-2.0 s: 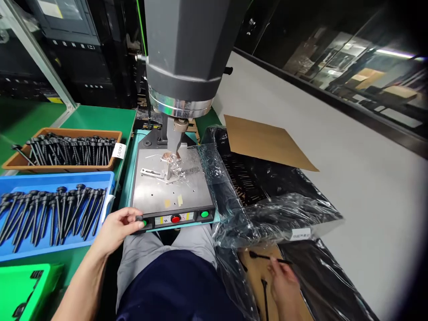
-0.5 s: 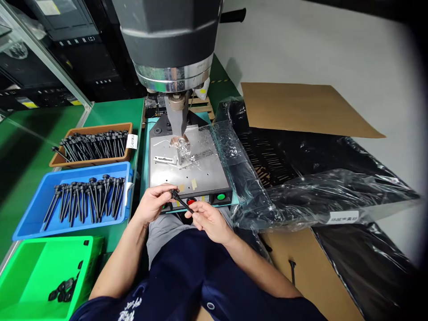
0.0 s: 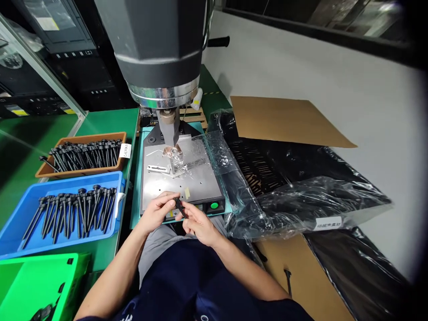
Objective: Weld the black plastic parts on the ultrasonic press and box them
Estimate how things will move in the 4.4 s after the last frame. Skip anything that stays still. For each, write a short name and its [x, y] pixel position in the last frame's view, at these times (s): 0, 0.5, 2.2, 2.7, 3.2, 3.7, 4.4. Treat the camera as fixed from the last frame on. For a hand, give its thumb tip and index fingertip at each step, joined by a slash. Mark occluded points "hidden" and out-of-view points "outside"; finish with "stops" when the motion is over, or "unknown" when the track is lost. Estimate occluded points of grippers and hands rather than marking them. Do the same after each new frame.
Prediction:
black plastic rod with knob head: [182, 210] [194, 207] [175, 153] stops
left hand: [176, 203]/[181, 196] [160, 181]/[159, 176] [159, 167]/[155, 150] [159, 170]/[155, 153] [160, 172]/[155, 156] [163, 175]/[159, 159] [148, 203]/[137, 190]
right hand: [183, 220]/[179, 203] [190, 192]/[188, 192] [170, 152]/[171, 144] [173, 157]/[177, 145] [180, 166]/[185, 152] [185, 170]/[190, 158] [216, 197]/[218, 189]

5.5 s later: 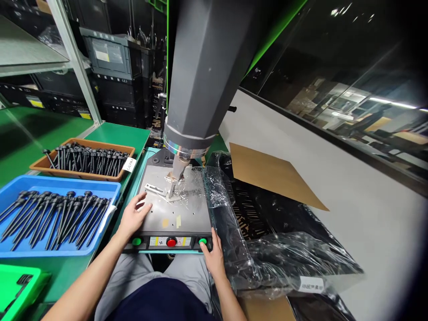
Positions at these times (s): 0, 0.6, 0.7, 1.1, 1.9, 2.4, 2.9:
black plastic rod with knob head: [179, 178] [179, 178] [179, 178] [179, 178] [180, 178] [164, 253] [162, 221]
left hand: [151, 203]/[147, 193] [162, 190]/[156, 179] [160, 189]/[153, 176] [164, 190]/[161, 171] [166, 187]/[162, 169] [159, 199]/[151, 177] [160, 234]/[163, 222]
right hand: [204, 242]/[212, 228] [184, 213]/[185, 209] [183, 206]/[184, 203] [183, 193]/[183, 189] [176, 178]/[179, 173] [164, 232]/[169, 228] [152, 226]/[161, 217]

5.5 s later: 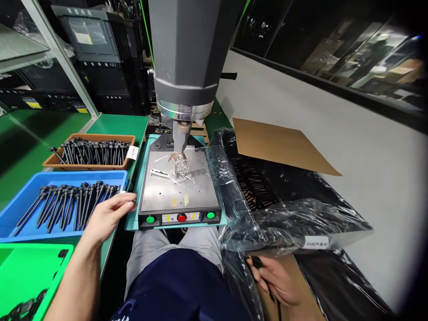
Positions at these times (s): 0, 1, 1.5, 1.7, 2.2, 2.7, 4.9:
black plastic rod with knob head: [266, 282] [177, 207] [179, 209] [183, 217] [184, 218] [193, 215] hidden
left hand: [136, 203]/[136, 196] [171, 204]/[172, 199] [171, 203]/[172, 200] [172, 203]/[174, 200] [173, 208]/[176, 202] [164, 180]/[164, 177] [174, 170]/[171, 156]
right hand: [254, 261]/[248, 263] [175, 210]/[172, 207] [176, 210]/[174, 215] [177, 210]/[175, 216] [179, 210]/[176, 215] [192, 197]/[190, 197] unknown

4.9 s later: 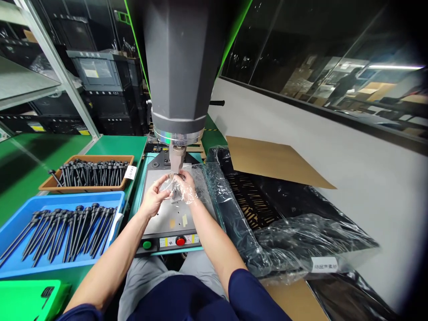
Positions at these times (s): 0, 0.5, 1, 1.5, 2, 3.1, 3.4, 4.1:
left hand: [172, 190]/[168, 176] [173, 192]/[168, 176] [172, 195]/[167, 178] [172, 195]/[167, 178] [165, 201]/[160, 184] [145, 236]/[138, 221] [145, 243]/[140, 227] [160, 210]/[157, 196]

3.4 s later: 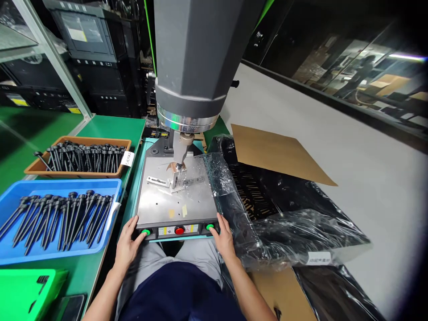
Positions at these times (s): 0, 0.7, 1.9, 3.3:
black plastic rod with knob head: [179, 169] hidden [182, 170] [177, 222]
left hand: [144, 232]/[137, 216] [160, 201]/[156, 186] [172, 184]/[164, 161] [153, 199]/[147, 184]
right hand: [212, 227]/[217, 213] [211, 227]/[217, 212] [182, 172]/[186, 164] [168, 230]/[172, 217]

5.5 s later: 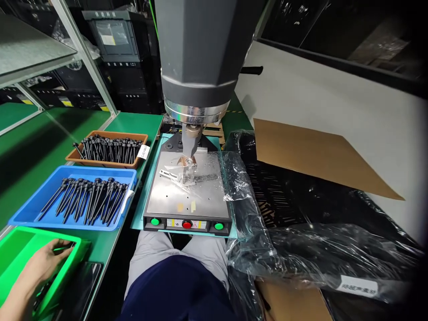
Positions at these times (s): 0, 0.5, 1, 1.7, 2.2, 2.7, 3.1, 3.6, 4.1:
black plastic rod with knob head: hidden hidden [261, 240] [180, 224] [181, 225] [187, 214] [190, 209] [187, 227] [182, 220]
small black plastic cap: hidden hidden hidden [174, 222] [178, 224] [186, 209] [189, 206] [182, 216] [178, 203]

